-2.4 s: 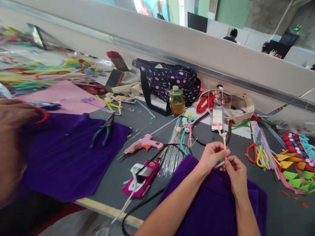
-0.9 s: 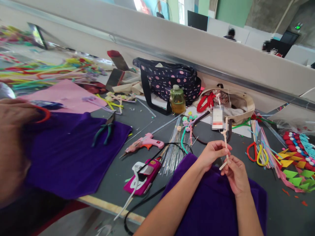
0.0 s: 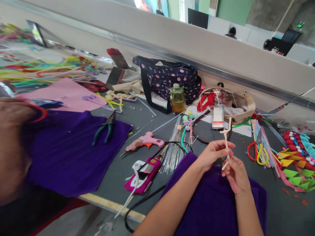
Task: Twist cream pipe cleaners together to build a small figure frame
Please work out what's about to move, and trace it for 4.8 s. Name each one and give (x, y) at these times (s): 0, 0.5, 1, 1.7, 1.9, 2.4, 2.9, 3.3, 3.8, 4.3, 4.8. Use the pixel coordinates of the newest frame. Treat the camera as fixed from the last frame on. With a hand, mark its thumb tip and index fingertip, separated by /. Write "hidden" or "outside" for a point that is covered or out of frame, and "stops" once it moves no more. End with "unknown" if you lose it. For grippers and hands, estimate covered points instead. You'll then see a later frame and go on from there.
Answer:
left hand: (233, 151)/(234, 148) (232, 149)/(229, 150) (233, 152)/(231, 152) (233, 150)/(232, 150) (232, 151)/(232, 150) (232, 149)/(227, 150) (231, 150)/(228, 150) (232, 149)/(225, 150) (231, 149)/(229, 150) stops

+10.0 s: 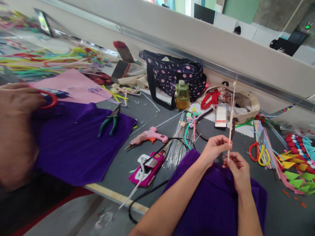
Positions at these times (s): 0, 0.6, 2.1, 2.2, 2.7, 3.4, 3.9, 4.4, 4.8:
cream pipe cleaner figure frame: (231, 126) (233, 129) (227, 129) (226, 130) (223, 131) (221, 131) (218, 131) stops
left hand: (234, 146)/(230, 145) (234, 145)/(233, 147) (233, 147)/(231, 148) (232, 147)/(230, 148) (230, 146)/(226, 150) (232, 147)/(231, 146) (231, 147)/(229, 147) (232, 147)/(231, 146) (230, 145)/(227, 147)

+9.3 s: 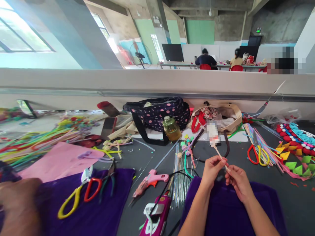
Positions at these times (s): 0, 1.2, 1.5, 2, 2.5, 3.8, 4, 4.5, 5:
right hand: (228, 168)/(227, 172) (227, 171)/(227, 171) (228, 169)/(227, 171) (228, 170)/(227, 170) (228, 169)/(228, 172) (228, 173)/(227, 173) (228, 170)/(227, 173) (227, 173)/(226, 172) (235, 165)/(233, 166)

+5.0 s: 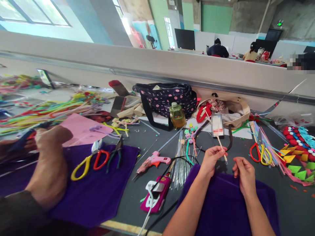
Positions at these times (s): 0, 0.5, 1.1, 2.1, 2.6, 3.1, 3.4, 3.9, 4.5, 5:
cream pipe cleaner figure frame: (218, 137) (225, 140) (237, 156) (241, 152) (247, 155) (239, 159) (238, 162) (238, 162) (241, 164) (234, 174)
left hand: (226, 150)/(227, 150) (232, 155)/(232, 155) (235, 164)/(237, 165) (237, 166)/(237, 169) (242, 177)/(241, 173) (241, 165)/(240, 165) (242, 162)/(238, 167) (241, 161)/(240, 165) (245, 164)/(242, 170) (240, 172)/(238, 176)
right hand: (237, 159)/(234, 160) (238, 158)/(237, 153) (237, 159)/(235, 159) (238, 157)/(237, 158) (254, 154)/(251, 151) (244, 157)/(244, 158) (248, 156)/(247, 154) (248, 156)/(248, 156) (244, 156)/(244, 159) (281, 155)/(271, 153)

